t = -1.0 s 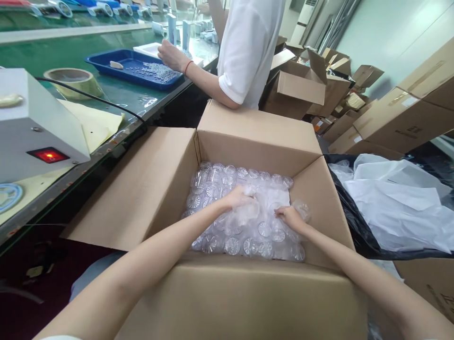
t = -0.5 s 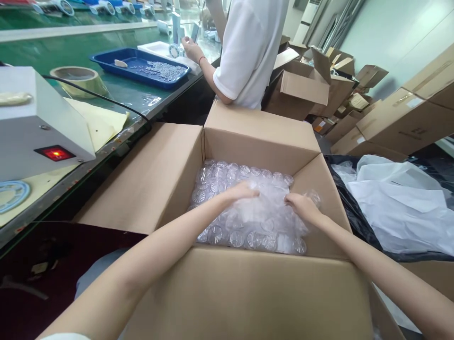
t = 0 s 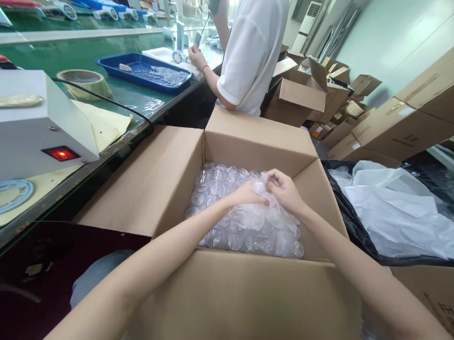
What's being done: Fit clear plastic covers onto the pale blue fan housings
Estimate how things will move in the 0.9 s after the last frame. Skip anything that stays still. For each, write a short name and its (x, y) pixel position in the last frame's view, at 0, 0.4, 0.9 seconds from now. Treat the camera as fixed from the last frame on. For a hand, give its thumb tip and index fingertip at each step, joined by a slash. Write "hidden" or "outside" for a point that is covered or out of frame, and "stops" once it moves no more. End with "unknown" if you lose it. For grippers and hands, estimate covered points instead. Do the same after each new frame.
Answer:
bunch of thin translucent plastic wrap: (261, 210) (243, 185) (262, 233)
left hand: (267, 199)/(268, 189) (243, 173)/(241, 172) (262, 246)/(263, 240)
right hand: (263, 180)/(260, 181) (274, 201)/(274, 195) (287, 222)/(288, 220)

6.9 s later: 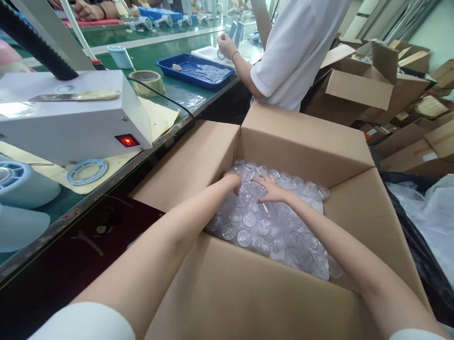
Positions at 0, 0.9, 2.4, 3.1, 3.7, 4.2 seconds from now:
bunch of thin translucent plastic wrap: hidden (254, 211) (267, 204) (279, 191) (257, 218) hidden
right hand: (258, 201)/(253, 182) (265, 230)/(263, 217) (292, 205)/(286, 208) (309, 185)/(309, 190) (269, 243)/(275, 239) (261, 252)/(243, 246)

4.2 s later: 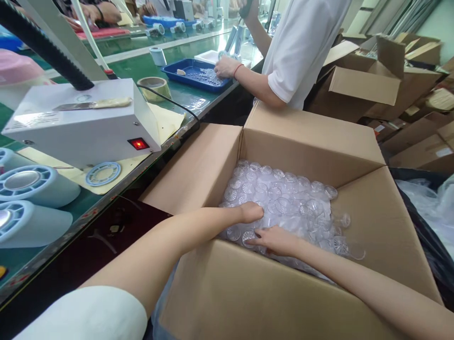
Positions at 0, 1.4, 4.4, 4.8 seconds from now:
bunch of thin translucent plastic wrap: hidden (278, 224) (281, 185) (252, 177)
clear plastic bag: hidden hidden (361, 216) (359, 253)
right hand: (267, 250)/(249, 243) (310, 237)/(314, 244) (290, 168)/(287, 172) (263, 185)/(263, 178)

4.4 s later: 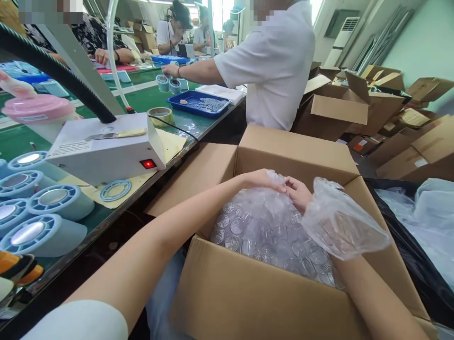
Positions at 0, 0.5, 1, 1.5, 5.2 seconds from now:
bunch of thin translucent plastic wrap: (273, 196) (248, 190) (245, 201) (243, 211) (259, 206)
clear plastic bag: (342, 221) (346, 257) hidden hidden hidden
left hand: (285, 191)/(280, 187) (254, 176)/(251, 172) unknown
right hand: (279, 181)/(277, 184) (257, 197)/(258, 191) (248, 219)/(247, 210) (238, 215)/(239, 214) (250, 185)/(250, 185)

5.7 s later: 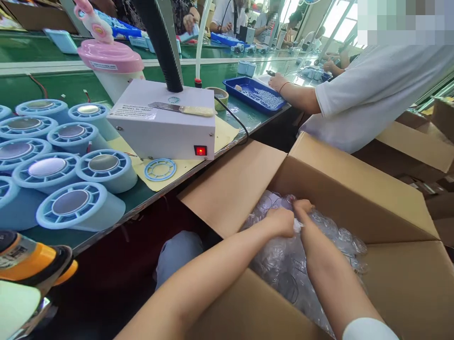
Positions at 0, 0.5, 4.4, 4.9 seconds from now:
bunch of thin translucent plastic wrap: (291, 238) (290, 238) (333, 245) (341, 248)
left hand: (293, 229)/(288, 223) (293, 222)/(288, 212) (335, 204)/(330, 210) unknown
right hand: (290, 195)/(293, 195) (295, 196)/(296, 197) (375, 232)/(374, 234) unknown

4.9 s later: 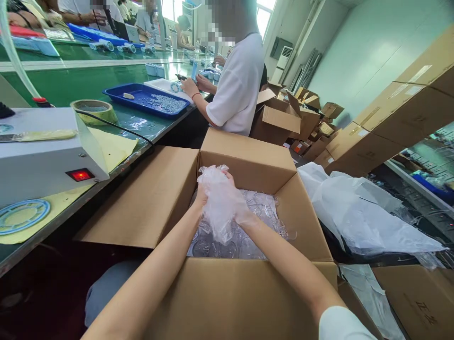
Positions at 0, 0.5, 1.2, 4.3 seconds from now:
bunch of thin translucent plastic wrap: (247, 210) (254, 209) (251, 232) hidden

